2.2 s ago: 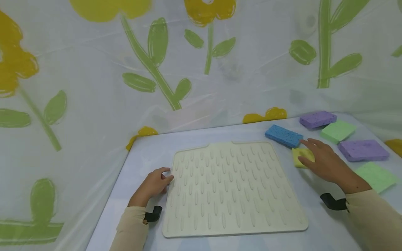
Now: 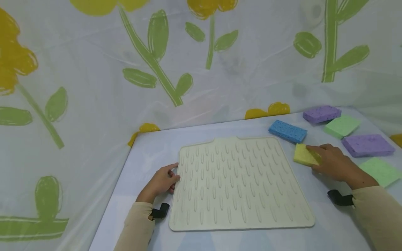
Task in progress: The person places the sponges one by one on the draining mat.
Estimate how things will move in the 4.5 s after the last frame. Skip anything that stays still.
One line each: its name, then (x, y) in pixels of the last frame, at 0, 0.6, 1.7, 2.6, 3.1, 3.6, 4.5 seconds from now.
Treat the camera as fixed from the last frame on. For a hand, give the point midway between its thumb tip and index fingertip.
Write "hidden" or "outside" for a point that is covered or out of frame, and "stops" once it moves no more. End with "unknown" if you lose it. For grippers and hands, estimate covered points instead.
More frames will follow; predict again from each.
yellow sponge: (307, 155) (300, 152) (270, 155) (245, 152) (228, 151) (214, 153) (198, 157)
right hand: (311, 158) (302, 154) (271, 158) (246, 156) (229, 155) (215, 157) (198, 160)

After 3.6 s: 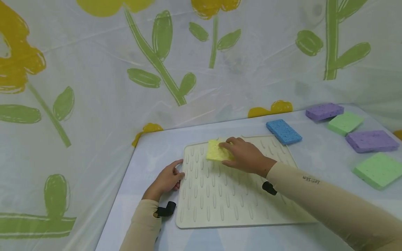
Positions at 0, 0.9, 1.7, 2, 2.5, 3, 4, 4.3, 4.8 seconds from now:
yellow sponge: (219, 151) (202, 156) (197, 155) (198, 155) (202, 155) stops
right hand: (220, 155) (202, 159) (198, 158) (198, 157) (218, 143) (253, 133) (277, 130) stops

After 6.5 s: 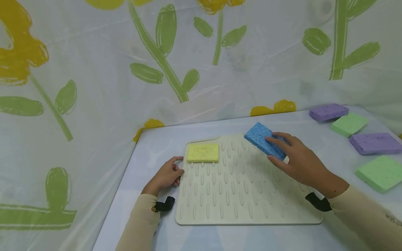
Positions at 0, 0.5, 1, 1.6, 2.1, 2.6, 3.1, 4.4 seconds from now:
blue sponge: (266, 141) (253, 154) (234, 166) (218, 176) (208, 184) (202, 189) (203, 191) (202, 192)
right hand: (267, 150) (256, 163) (238, 176) (220, 186) (210, 194) (204, 199) stops

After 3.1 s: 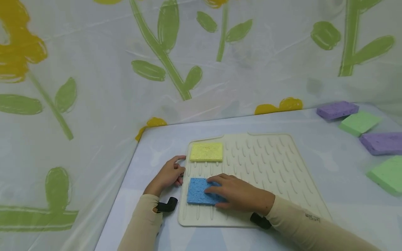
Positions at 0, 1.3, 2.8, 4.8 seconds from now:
right hand: (208, 202) (209, 202) (291, 159) (386, 167)

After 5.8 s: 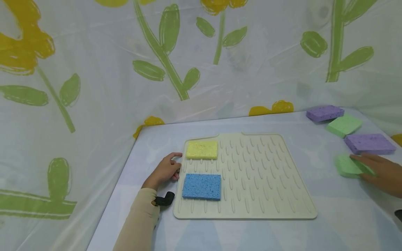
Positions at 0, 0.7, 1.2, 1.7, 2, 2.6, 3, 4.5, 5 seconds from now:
light green sponge: (353, 166) (340, 161) (316, 153) (284, 148) (271, 146) (251, 146) (242, 147) (231, 149) (234, 149)
right hand: (358, 166) (345, 165) (318, 157) (286, 154) (272, 152) (252, 151) (243, 150) (232, 153) (242, 146)

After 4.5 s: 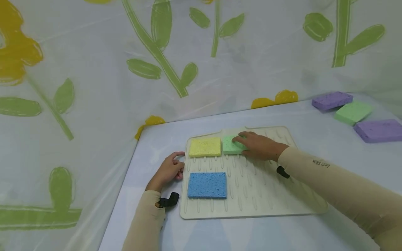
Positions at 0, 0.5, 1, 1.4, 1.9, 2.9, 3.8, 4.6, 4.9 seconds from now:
light green sponge: (354, 112) (354, 112) (354, 112) (354, 112) (354, 112) (355, 108) (353, 107) (364, 106) (366, 107)
right hand: (236, 149) (245, 141) (272, 125) (298, 117) (324, 113) (342, 110) (340, 113) (348, 113) (351, 115)

